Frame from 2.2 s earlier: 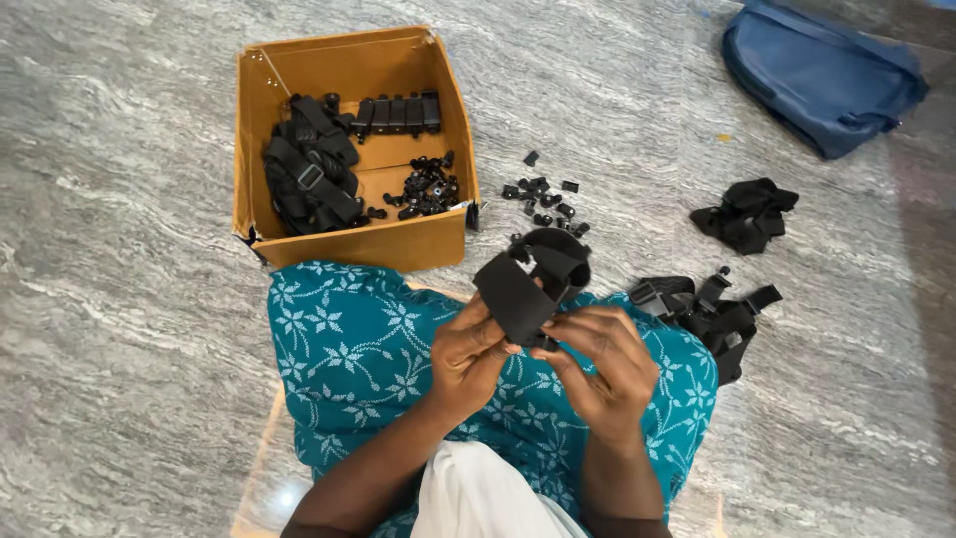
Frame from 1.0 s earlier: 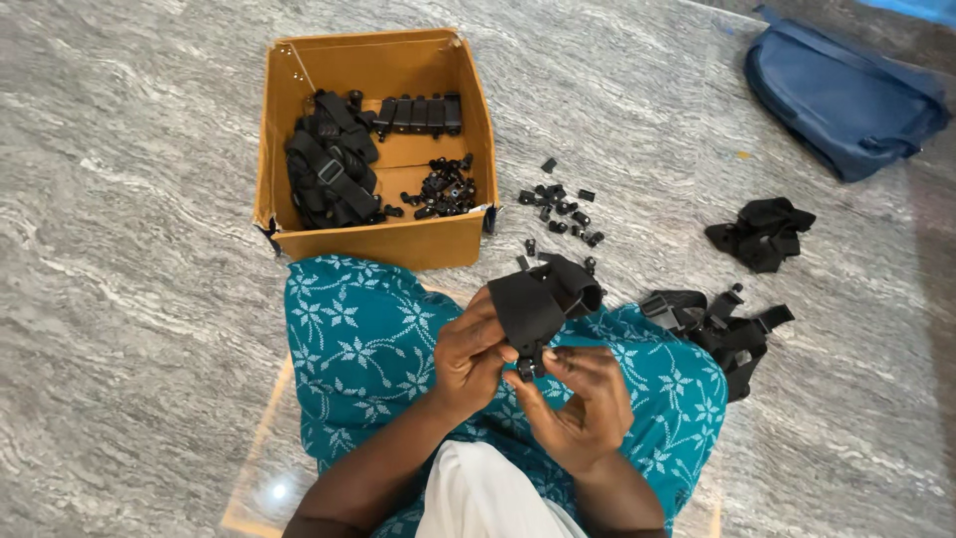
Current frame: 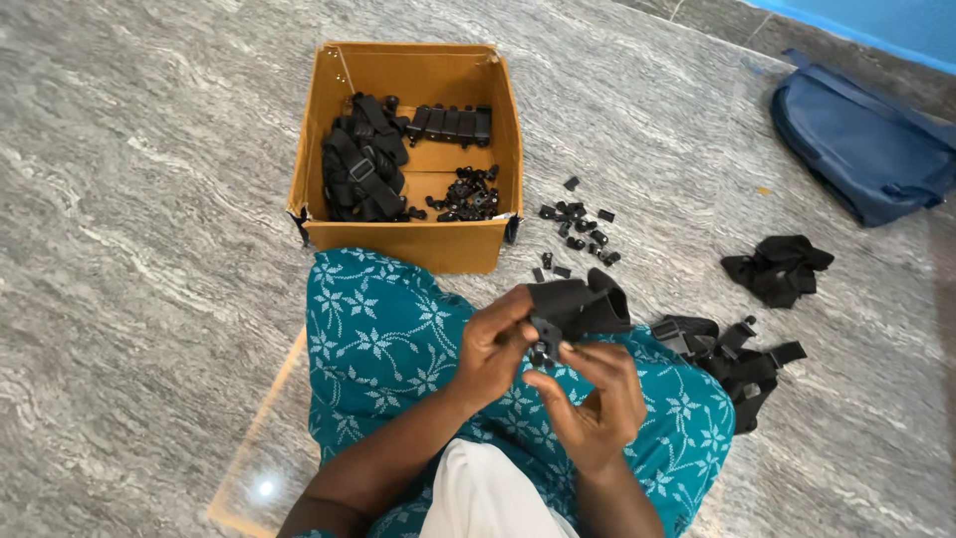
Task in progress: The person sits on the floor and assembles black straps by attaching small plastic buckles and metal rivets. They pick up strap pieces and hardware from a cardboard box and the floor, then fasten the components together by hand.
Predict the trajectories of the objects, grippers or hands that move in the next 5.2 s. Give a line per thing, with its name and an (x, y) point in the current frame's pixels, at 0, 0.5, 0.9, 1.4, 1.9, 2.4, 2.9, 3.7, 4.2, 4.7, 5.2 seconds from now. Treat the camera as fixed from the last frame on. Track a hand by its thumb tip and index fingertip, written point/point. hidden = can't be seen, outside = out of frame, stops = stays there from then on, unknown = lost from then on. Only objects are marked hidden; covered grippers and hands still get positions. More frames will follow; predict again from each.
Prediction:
black head strap with mount: (574, 311) (568, 298) (571, 298) (535, 283) (555, 299) (555, 295) (555, 308) (538, 290) (353, 91) (356, 116) (356, 116)
left hand: (538, 330)/(547, 300) (529, 320)/(535, 293) (534, 324)/(542, 293) (488, 280)/(509, 258) (491, 275)/(536, 264) (510, 299)/(533, 263) (499, 291)/(541, 265) (509, 273)/(520, 251) (349, 134)/(362, 87) (328, 196)/(336, 167) (339, 177)/(344, 163)
right hand: (522, 374)/(566, 350) (540, 355)/(563, 323) (546, 356)/(566, 324) (581, 328)/(617, 309) (561, 325)/(615, 279) (556, 328)/(613, 287) (558, 339)/(611, 297) (647, 298)/(688, 289) (627, 278)/(656, 269) (583, 260)/(599, 250) (568, 263)/(580, 261)

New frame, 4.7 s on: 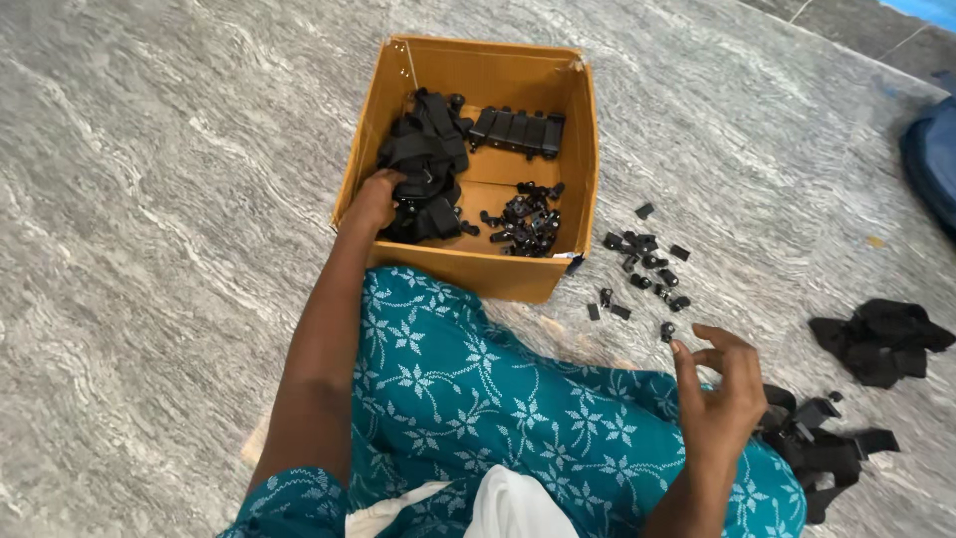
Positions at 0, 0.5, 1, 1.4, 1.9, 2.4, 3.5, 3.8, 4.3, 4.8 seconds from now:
black head strap with mount: (418, 188) (424, 190) (425, 185) (429, 190) (432, 194) (433, 186) (422, 182) (425, 168) (613, 385) (643, 484)
small black plastic connector: hidden hidden hidden hidden hidden hidden hidden (383, 129) (553, 296) (566, 334)
left hand: (395, 205)/(405, 176) (408, 189)/(415, 175) (413, 172)/(415, 166) (423, 175)/(419, 171) (420, 218)/(444, 211) (434, 185)/(441, 167) (402, 153)/(413, 140) (372, 142)/(382, 118) (540, 301)/(568, 274) (557, 348)/(573, 312)
right hand: (676, 343)/(700, 337) (657, 342)/(672, 343) (643, 344)/(655, 331) (640, 343)/(653, 334) (632, 342)/(644, 331) (628, 343)/(639, 329) (628, 340)/(638, 326) (630, 345)/(639, 330) (591, 468)/(704, 391) (625, 468)/(658, 479)

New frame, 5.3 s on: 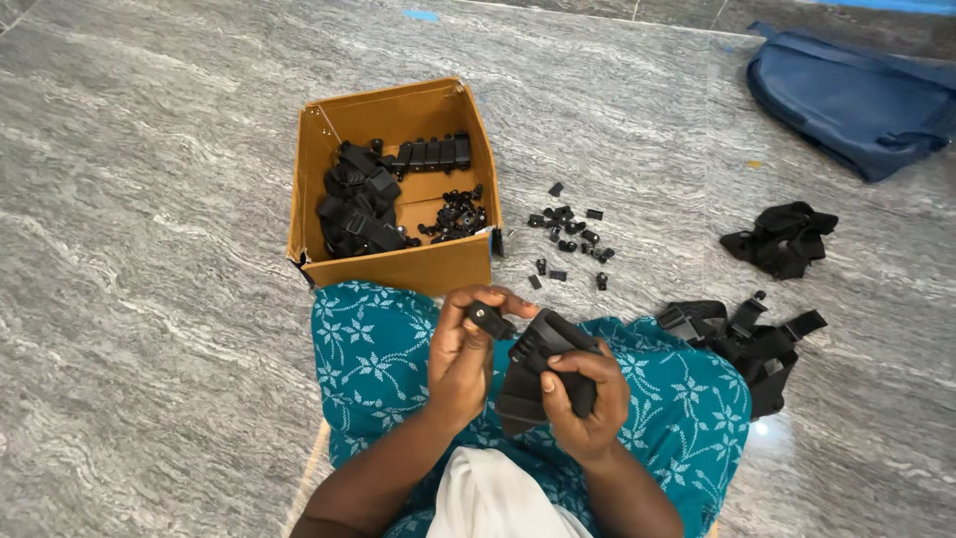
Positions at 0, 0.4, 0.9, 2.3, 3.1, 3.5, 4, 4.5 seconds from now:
black head strap with mount: (544, 371) (544, 375) (548, 373) (369, 246) (376, 240) stops
small black plastic connector: (488, 320) (504, 334) (526, 340) hidden hidden hidden hidden hidden
black head strap with buckle: (780, 241) (780, 241) (780, 241) (780, 241) (780, 241) (780, 241) (780, 241) (811, 229)
left hand: (479, 321)/(499, 301) (497, 334)/(513, 317) (519, 343)/(539, 314) (359, 243)/(354, 226) (535, 351)/(550, 341) (527, 350)/(538, 337) (525, 342)/(539, 329) (529, 342)/(541, 330)
right hand: (546, 371)/(564, 361) (547, 370)/(565, 360) (556, 355)/(568, 347) (569, 305)/(589, 281) (696, 286)/(705, 280) (719, 258)/(750, 245) (722, 263)/(760, 243) (859, 224)/(889, 205)

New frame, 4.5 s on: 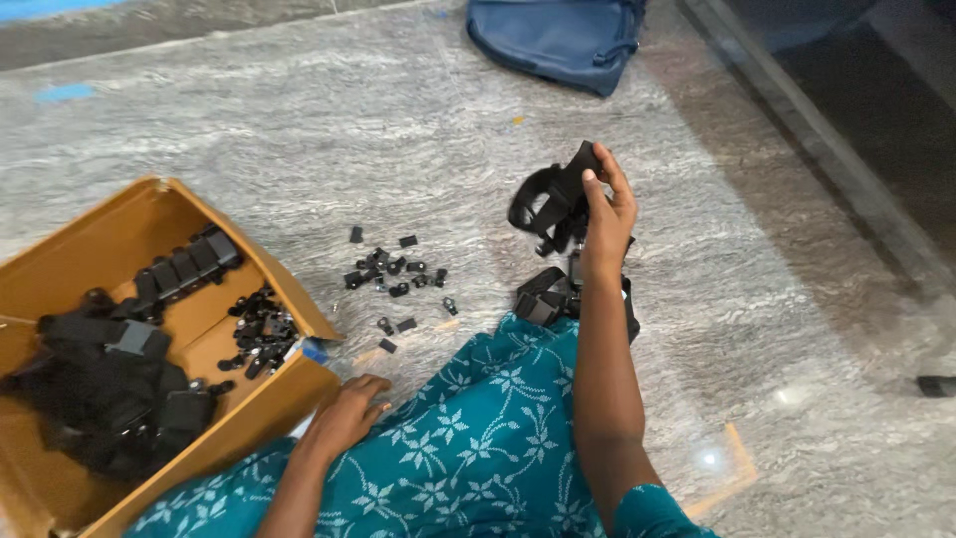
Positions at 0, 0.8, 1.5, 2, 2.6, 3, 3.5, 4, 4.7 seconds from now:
black head strap with buckle: (556, 197) (386, 378) (383, 383) (406, 392) (417, 393) (405, 395) (382, 395) (414, 394) (384, 419)
left hand: (384, 408)/(389, 386) (382, 397)/(384, 365) (391, 386)/(378, 363) (392, 400)/(365, 352) (358, 394)/(356, 374) (410, 400)/(410, 391) (336, 392)/(347, 389) (407, 439)/(396, 399) (364, 449)/(396, 411)
right hand: (586, 174)/(598, 147) (439, 401)/(423, 340) (405, 429)/(412, 405) (435, 400)/(433, 390) (458, 431)/(426, 367) (437, 443)/(414, 359) (415, 438)/(410, 419) (427, 376)/(428, 369) (419, 378)/(427, 347)

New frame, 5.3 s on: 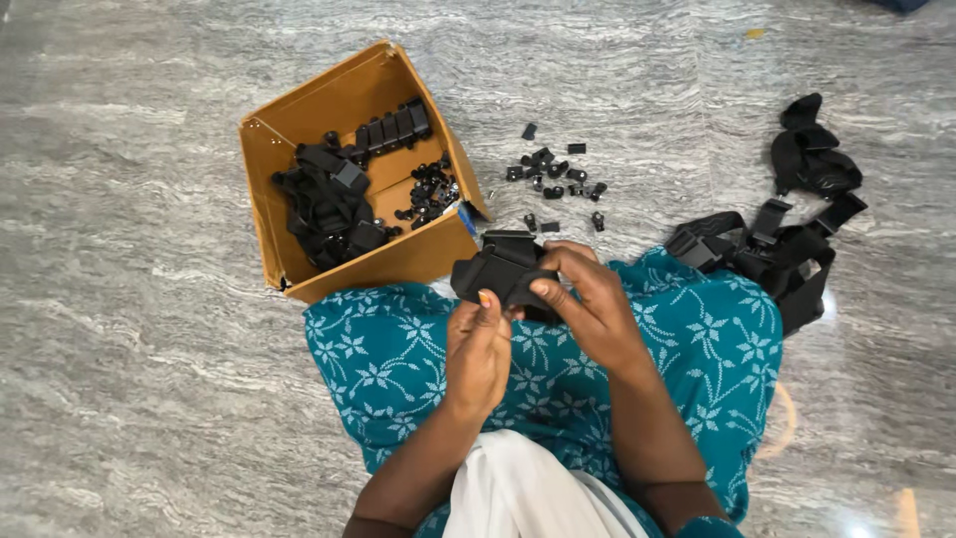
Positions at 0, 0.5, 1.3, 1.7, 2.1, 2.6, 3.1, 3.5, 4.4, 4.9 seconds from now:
black head strap with buckle: (505, 275) (512, 287) (510, 290) (506, 289) (506, 292) (510, 299) (495, 309) (489, 313) (502, 319) (505, 316)
left hand: (483, 298)/(512, 294) (508, 314)/(522, 299) (514, 323)/(518, 304) (518, 324)/(516, 309) (516, 325)/(517, 316) (511, 335)/(508, 306) (521, 339)/(506, 321) (499, 341)/(488, 317) (513, 355)/(501, 322) (508, 348)/(498, 315)
right hand: (534, 285)/(542, 277) (533, 290)/(543, 279) (531, 302)/(538, 290) (530, 297)/(537, 286) (542, 284)/(540, 275) (526, 335)/(545, 317) (534, 317)/(539, 298) (529, 313)/(516, 296) (549, 339)/(554, 313) (553, 332)/(553, 312)

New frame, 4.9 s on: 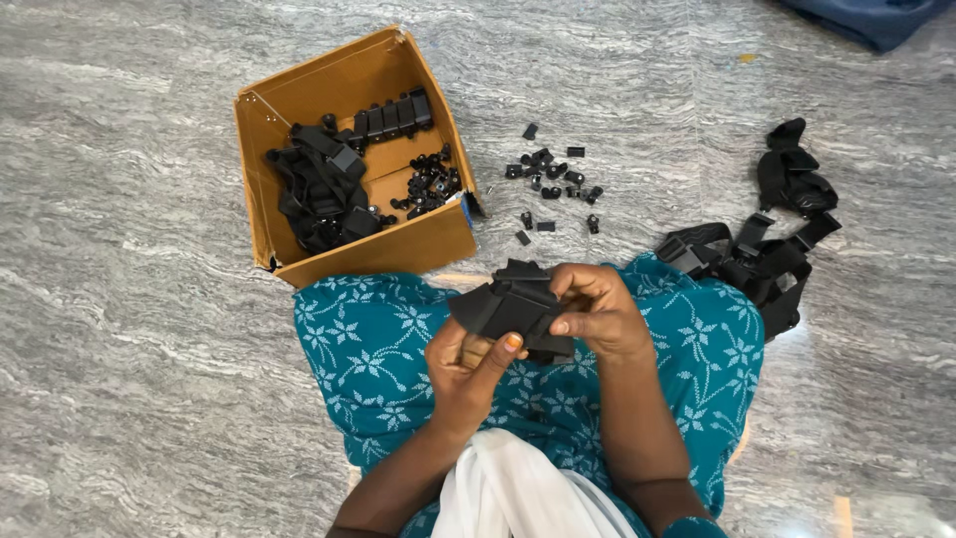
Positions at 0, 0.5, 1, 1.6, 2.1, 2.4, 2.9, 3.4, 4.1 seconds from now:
black head strap with buckle: (511, 308) (502, 292) (519, 295) (501, 309) (506, 283) (506, 286) (469, 277) (538, 299) (505, 299)
left hand: (514, 339)/(505, 306) (497, 327)/(488, 285) (490, 310)/(476, 292) (447, 282)/(463, 255) (456, 309)/(484, 289) (453, 318)/(465, 313) (476, 300)/(472, 231) (500, 314)/(521, 269) (483, 314)/(491, 302)
right hand: (558, 326)/(557, 308) (528, 318)/(539, 308) (521, 300)/(519, 301) (534, 368)/(522, 329) (544, 363)/(519, 244) (551, 277)/(550, 228) (534, 286)/(540, 248) (546, 286)/(526, 267) (545, 322)/(548, 306)

